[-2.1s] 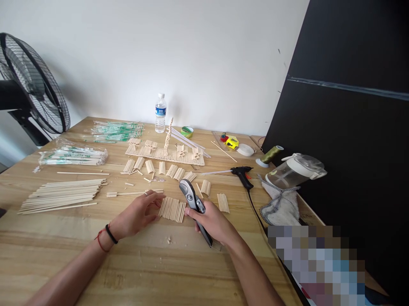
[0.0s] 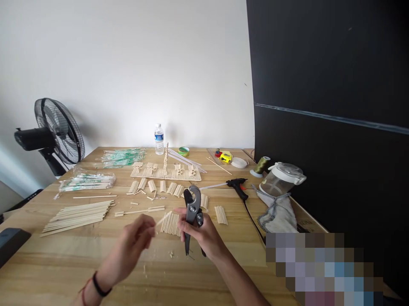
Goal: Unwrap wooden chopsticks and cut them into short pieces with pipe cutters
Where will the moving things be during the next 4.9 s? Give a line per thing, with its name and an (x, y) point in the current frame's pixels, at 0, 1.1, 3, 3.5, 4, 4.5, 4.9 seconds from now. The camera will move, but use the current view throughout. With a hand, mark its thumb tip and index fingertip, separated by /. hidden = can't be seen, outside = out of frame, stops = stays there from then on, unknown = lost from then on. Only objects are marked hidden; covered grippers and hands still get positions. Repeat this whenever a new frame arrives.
grey and black pipe cutter: (192, 214) (218, 198) (220, 204) (197, 216) (185, 230) (181, 230) (180, 223)
wooden measuring stick with end blocks: (140, 212) (149, 225) (142, 221) (143, 227) (150, 229) (150, 231) (148, 232)
wooden chopstick: (160, 222) (186, 207) (179, 202) (180, 199) (196, 221) (196, 219) (188, 211)
left hand: (152, 227)/(151, 231) (161, 224)/(164, 225) (155, 216)/(153, 224) (157, 220)/(156, 227) (160, 230)/(161, 236) stops
right hand: (177, 220)/(178, 225) (203, 195)/(205, 201) (203, 203)/(199, 204) (191, 214)/(188, 211) (185, 220)/(178, 216) (182, 220)/(178, 218) (186, 221)/(181, 219)

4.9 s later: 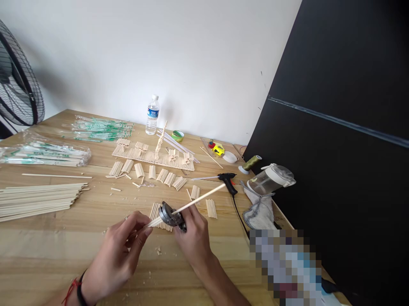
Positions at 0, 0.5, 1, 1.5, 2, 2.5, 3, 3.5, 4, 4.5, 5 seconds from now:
grey and black pipe cutter: (172, 217) (173, 212) (151, 233) (150, 234) (151, 231) (176, 226) (194, 212) (200, 204) (199, 200) stops
wooden measuring stick with end blocks: (135, 235) (124, 215) (111, 220) (111, 220) (111, 220) (111, 220) (111, 220) (111, 220) (111, 220) (116, 214) (121, 208)
wooden chopstick: (185, 207) (178, 199) (154, 211) (152, 213) (141, 196) (164, 222) (173, 221) (180, 214) stops
short chopstick piece: hidden hidden hidden hidden (99, 305) (99, 305) (99, 305) (103, 291) (150, 216) (154, 213) (152, 212)
left hand: (150, 228)/(150, 234) (143, 206)/(137, 216) (161, 225)/(156, 234) (157, 217)/(155, 238) (147, 205)/(148, 223) (164, 237)/(146, 264) (115, 265)/(127, 233) (90, 293)/(105, 258) (137, 219)/(150, 202) (146, 217)/(156, 203) (146, 218)/(156, 203)
right hand: (178, 215)/(174, 214) (176, 214)/(175, 217) (157, 237)/(156, 229) (157, 238)/(154, 228) (159, 236)/(158, 229) (164, 226)/(163, 232) (176, 211)/(179, 220) (185, 204)/(185, 214) (186, 200)/(186, 210) stops

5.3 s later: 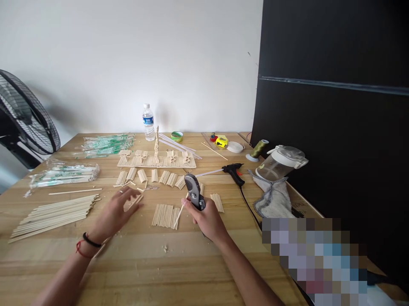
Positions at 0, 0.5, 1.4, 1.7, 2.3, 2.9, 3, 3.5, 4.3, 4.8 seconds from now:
grey and black pipe cutter: (196, 196) (196, 199) (193, 200) (193, 199) (194, 200) (198, 198) (197, 198) (185, 211) (180, 211) (174, 215)
wooden measuring stick with end blocks: (127, 210) (133, 224) (141, 248) (143, 246) (143, 237) (139, 228) (140, 228) (141, 232) (140, 232) (114, 212)
wooden chopstick: (181, 211) (178, 211) (174, 214) (174, 214) (173, 212) (165, 199) (164, 199) (172, 207) (175, 207) (169, 213)
left hand: (141, 204)/(141, 199) (148, 210)/(142, 214) (166, 235)/(169, 226) (166, 233)/(168, 227) (165, 225)/(160, 246) (158, 215)/(153, 237) (157, 214)/(153, 236) (158, 223)/(155, 244) (154, 219)/(151, 237) (138, 201)/(144, 194)
right hand: (182, 199)/(188, 210) (180, 200)/(183, 209) (176, 204)/(179, 203) (176, 204)/(178, 205) (180, 203)/(180, 206) (188, 205)/(186, 206) (188, 207)/(185, 208) (185, 212)/(180, 205) (183, 211)/(184, 214) (179, 218)/(180, 219)

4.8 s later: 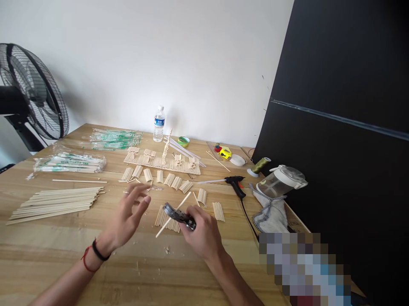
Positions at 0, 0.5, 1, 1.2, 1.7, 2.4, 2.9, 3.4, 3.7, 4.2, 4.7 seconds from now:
grey and black pipe cutter: (180, 217) (165, 232) (165, 230) (178, 226) (204, 226) (198, 201) (193, 202) (189, 205) stops
wooden chopstick: (174, 214) (161, 218) (150, 193) (140, 191) (175, 227) (188, 222) (183, 221) (182, 222) (185, 223) (183, 222) (181, 222)
short chopstick piece: hidden hidden (144, 238) (144, 238) hidden hidden hidden (142, 207) (145, 210) (146, 214) (153, 217)
left hand: (150, 198)/(153, 192) (167, 212)/(164, 230) (152, 197)/(151, 213) (145, 191)/(143, 207) (175, 231)/(164, 251) (177, 235)/(165, 254) (177, 234)/(165, 251) (145, 216)/(150, 207) (143, 219)/(156, 202) (148, 223)/(153, 210) (144, 223)/(160, 212)
right hand: (183, 220)/(185, 221) (172, 236)/(170, 228) (181, 228)/(177, 229) (181, 226)/(182, 229) (177, 229)/(171, 230) (190, 208)/(194, 217) (187, 208)/(190, 218) (186, 213)/(183, 214) (186, 214)/(186, 221) (186, 213)/(183, 220) (184, 213)/(180, 217)

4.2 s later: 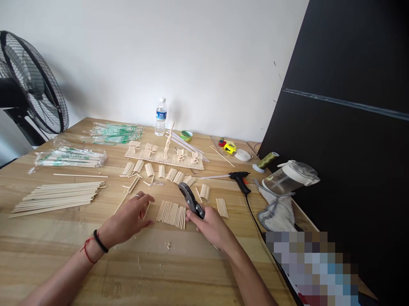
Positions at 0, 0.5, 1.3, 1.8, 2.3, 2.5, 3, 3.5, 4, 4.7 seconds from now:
grey and black pipe cutter: (192, 202) (191, 203) (192, 204) (192, 204) (192, 204) (192, 204) (198, 200) (198, 196) stops
short chopstick piece: (147, 210) (154, 212) (156, 213) stops
left hand: (149, 219)/(154, 205) (145, 218)/(161, 208) (150, 220)/(163, 207) (152, 218)/(162, 208) (156, 217)/(162, 209) (154, 210)/(159, 204) (129, 185)/(126, 186) (83, 197)/(83, 197) (87, 196)/(86, 199) (89, 192)/(88, 196)
right hand: (187, 210)/(185, 216) (186, 210)/(182, 213) (187, 210)/(183, 215) (186, 210)/(182, 215) (185, 210)/(183, 215) (185, 210)/(186, 217) (188, 204)/(196, 220) (191, 203)/(201, 218) stops

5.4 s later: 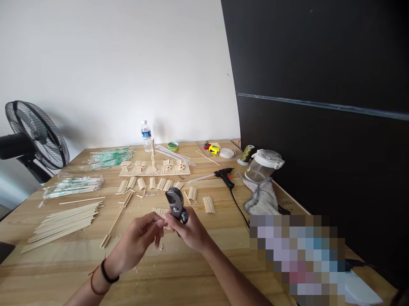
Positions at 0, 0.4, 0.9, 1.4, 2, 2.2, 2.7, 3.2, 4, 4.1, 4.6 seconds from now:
grey and black pipe cutter: (178, 207) (189, 197) (189, 197) (202, 191) (209, 191) (204, 192) (205, 190) (207, 189) stops
wooden measuring stick with end blocks: (118, 218) (128, 197) (119, 210) (129, 224) (130, 227) (131, 223) (131, 225) (133, 227) (133, 228) stops
wooden chopstick: (162, 225) (149, 229) (150, 228) (162, 213) (171, 210) (168, 209) (169, 209) (170, 210) stops
left hand: (163, 220)/(160, 233) (138, 208)/(133, 212) (123, 205)/(119, 211) (146, 216)/(142, 225) (144, 224)/(142, 233) (143, 222)/(144, 230) (144, 223)/(142, 234) (146, 227)/(140, 239) (148, 227)/(140, 240) (149, 228)/(139, 239) (148, 228)/(146, 240)
right hand: (164, 213)/(171, 226) (174, 201)/(180, 218) (175, 200)/(180, 216) (186, 193)/(187, 202) (191, 194)/(196, 197) (188, 195)/(193, 198) (189, 194)/(193, 198) (190, 194)/(194, 198) (191, 192)/(196, 193) stops

